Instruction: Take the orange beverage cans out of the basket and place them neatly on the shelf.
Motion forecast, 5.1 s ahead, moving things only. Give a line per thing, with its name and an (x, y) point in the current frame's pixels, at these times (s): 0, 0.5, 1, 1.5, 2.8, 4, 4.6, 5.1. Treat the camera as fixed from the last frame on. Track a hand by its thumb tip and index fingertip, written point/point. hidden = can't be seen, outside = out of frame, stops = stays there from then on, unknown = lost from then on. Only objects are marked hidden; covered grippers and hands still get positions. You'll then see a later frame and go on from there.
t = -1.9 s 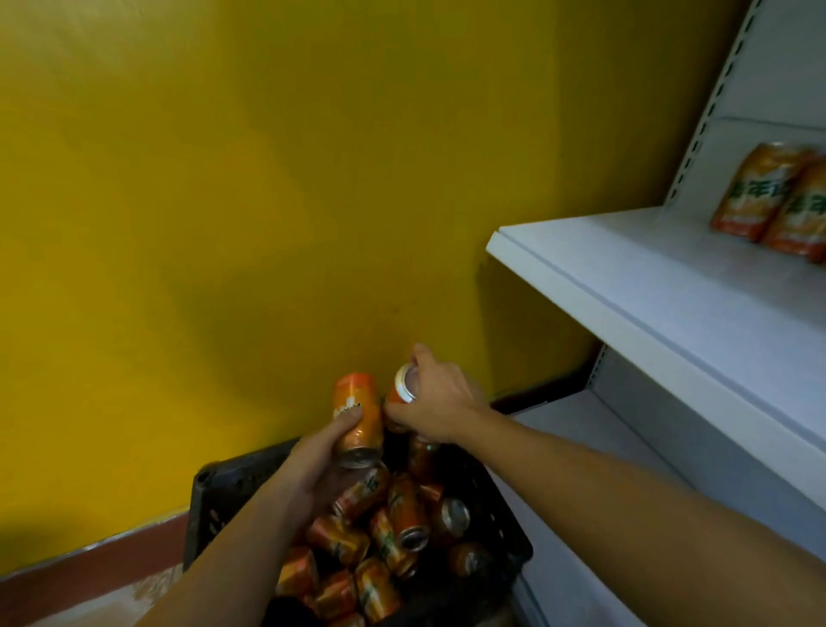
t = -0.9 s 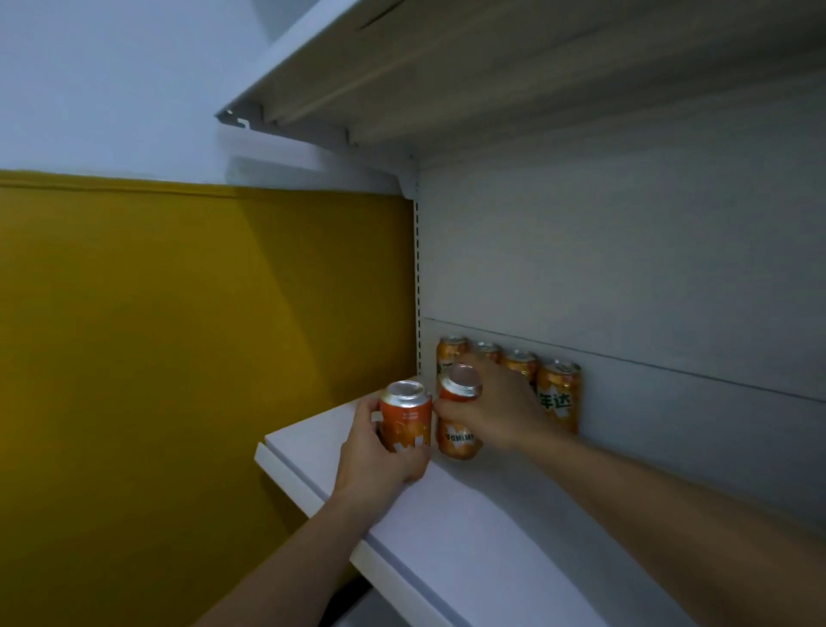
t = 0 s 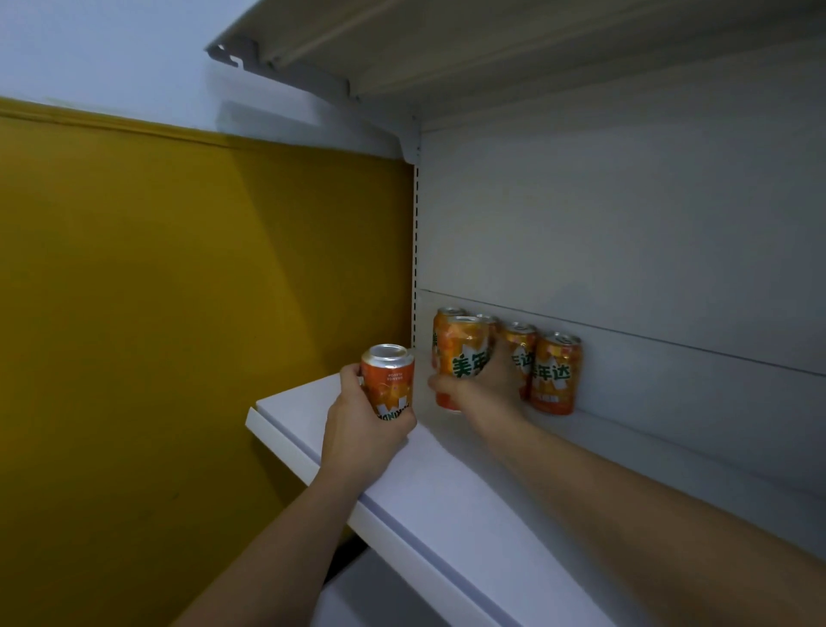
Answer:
orange soda can: (463, 362) (454, 386) (458, 384) (566, 394) (599, 384) stops
orange soda can: (387, 388) (389, 385) (394, 383) (427, 387) (431, 390) (442, 389) (440, 378) (437, 371)
left hand: (418, 410)/(372, 364) (419, 412)/(373, 363) (417, 412)/(375, 363) (444, 426)/(409, 384) (450, 432)/(427, 393) (429, 420)/(413, 359) (411, 429)/(403, 370) (410, 427)/(404, 378)
right hand: (427, 379)/(471, 335) (411, 408)/(477, 348) (432, 409)/(477, 349) (533, 422)/(587, 367) (427, 405)/(431, 324) (424, 421)/(447, 371) (426, 404)/(468, 360) (420, 399)/(455, 367)

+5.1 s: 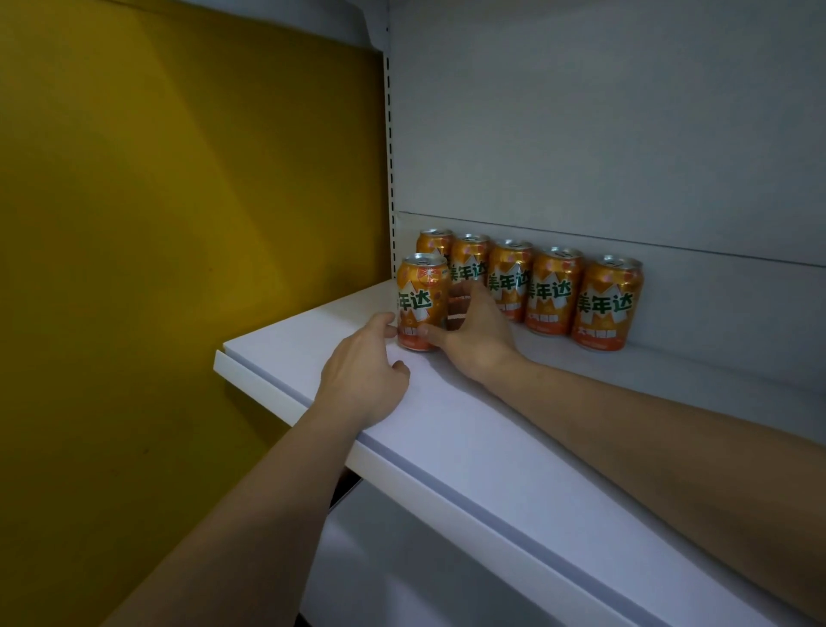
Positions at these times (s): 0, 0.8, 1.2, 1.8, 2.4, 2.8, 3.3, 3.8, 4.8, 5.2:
orange soda can: (422, 301) (416, 281) (417, 276) (414, 261) stops
orange soda can: hidden hidden hidden hidden hidden hidden hidden outside (325, 281) (430, 291)
orange soda can: hidden hidden hidden hidden outside outside outside outside (184, 316) (372, 319)
left hand: (402, 357)/(391, 306) (387, 350)/(368, 328) (387, 348)/(369, 326) (310, 355)/(319, 353) outside outside outside outside (244, 277)/(221, 267) (380, 310)/(331, 282)
right hand: (411, 328)/(447, 290) (411, 291)/(413, 235) (415, 285)/(415, 233) (324, 351)/(326, 278) outside/(25, 557) outside outside outside (333, 237)/(362, 263) (428, 275)/(422, 293)

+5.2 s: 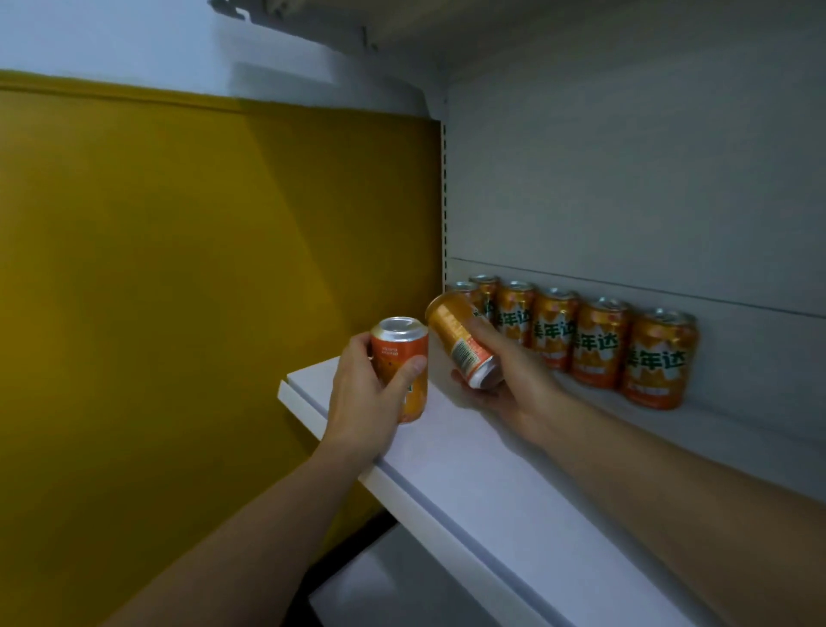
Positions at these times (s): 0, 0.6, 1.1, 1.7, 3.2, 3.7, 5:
orange soda can: (463, 340) (470, 362) (479, 358) (477, 356) (499, 327) stops
orange soda can: (399, 368) (416, 351) (411, 357) (409, 355) (421, 359) (436, 366) (455, 370)
left hand: (418, 354)/(378, 326) (444, 381)/(390, 335) (447, 380)/(409, 350) (443, 378)/(406, 348) (455, 402)/(416, 350) (465, 412)/(423, 372) (425, 391)/(428, 382)
right hand: (465, 324)/(462, 339) (421, 380)/(481, 328) (445, 387)/(496, 312) (465, 352)/(457, 310) (424, 357)/(416, 299) (441, 381)/(419, 313) (437, 370)/(463, 299)

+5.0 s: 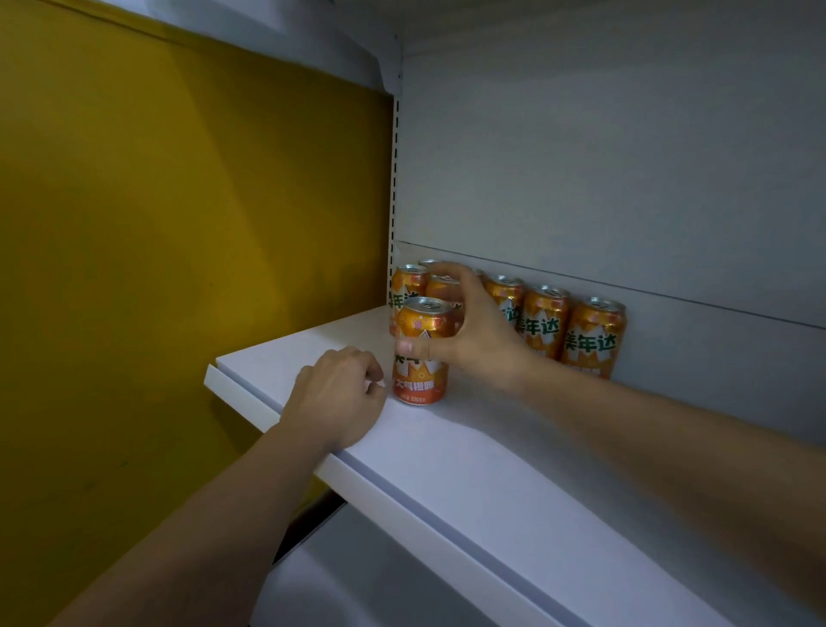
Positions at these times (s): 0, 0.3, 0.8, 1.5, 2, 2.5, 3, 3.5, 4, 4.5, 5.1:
orange soda can: (422, 349) (436, 344) (494, 330) (484, 327) stops
orange soda can: hidden hidden hidden hidden hidden hidden outside outside outside (98, 534) (405, 332)
orange soda can: hidden hidden hidden hidden hidden hidden outside outside outside (18, 585) (341, 335)
left hand: (378, 374)/(380, 366) (379, 372)/(381, 362) (379, 373)/(380, 366) (382, 374)/(379, 363) (374, 369)/(369, 368) (282, 452)/(282, 411) outside outside outside (92, 575)/(11, 537) (374, 351)/(321, 292)
right hand: (398, 351)/(423, 279) (425, 332)/(436, 295) (478, 323)/(488, 295) (480, 300)/(495, 286) (476, 315)/(477, 287) (240, 396)/(233, 350) outside/(93, 593) outside outside (76, 602)/(144, 497) (362, 372)/(417, 309)

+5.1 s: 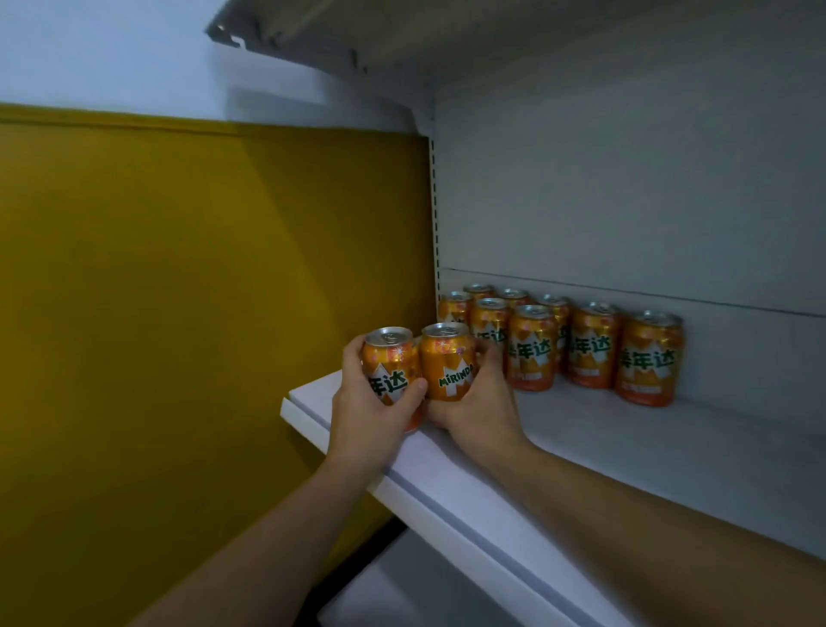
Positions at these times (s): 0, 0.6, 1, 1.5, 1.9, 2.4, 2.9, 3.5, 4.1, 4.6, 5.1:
orange soda can: (448, 366) (484, 365) (487, 369) (495, 373) (501, 373) (505, 372) (556, 380) (580, 361) stops
orange soda can: (391, 374) (428, 368) (428, 369) (432, 371) (432, 371) (439, 373) (457, 376) (457, 378) (468, 378) (523, 388) (627, 393)
left hand: (424, 382)/(373, 331) (462, 392)/(417, 351) (466, 409)/(419, 358) (471, 411)/(421, 361) (473, 412)/(421, 359) (480, 416)/(430, 368) (490, 428)/(444, 384) (484, 428)/(447, 383) (489, 430)/(446, 378) (493, 433)/(468, 378) (492, 432)/(472, 406)
right hand: (414, 402)/(462, 339) (442, 407)/(486, 340) (464, 405)/(504, 342) (472, 410)/(507, 343) (474, 407)/(512, 340) (471, 407)/(521, 330) (534, 406)/(561, 325) (564, 381)/(592, 309) (518, 369)/(542, 318) (499, 397)/(523, 326) (612, 409)/(622, 336)

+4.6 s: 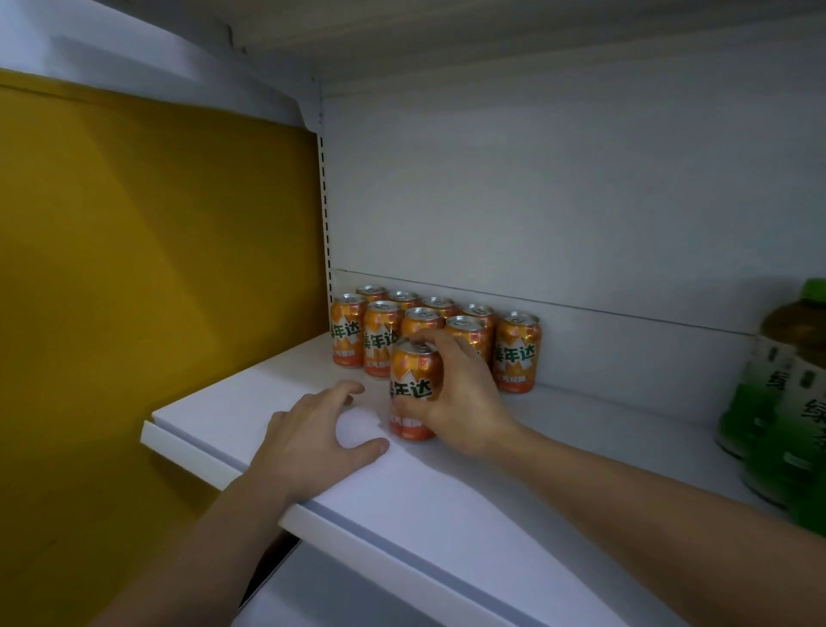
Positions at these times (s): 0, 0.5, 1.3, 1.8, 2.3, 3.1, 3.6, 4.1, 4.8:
orange soda can: (414, 389) (499, 384) (506, 369) stops
orange soda can: hidden hidden hidden hidden hidden outside outside outside (91, 445)
orange soda can: hidden hidden hidden hidden hidden outside outside outside (182, 425)
left hand: (388, 435)/(362, 382) (387, 434)/(367, 409) (384, 431)/(365, 413) (337, 398)/(335, 424) (222, 510)/(205, 489) outside outside outside (142, 429)/(81, 379)
right hand: (393, 399)/(413, 330) (488, 400)/(495, 336) (501, 386)/(514, 326) (487, 382)/(507, 315) (239, 457)/(247, 397) outside unknown

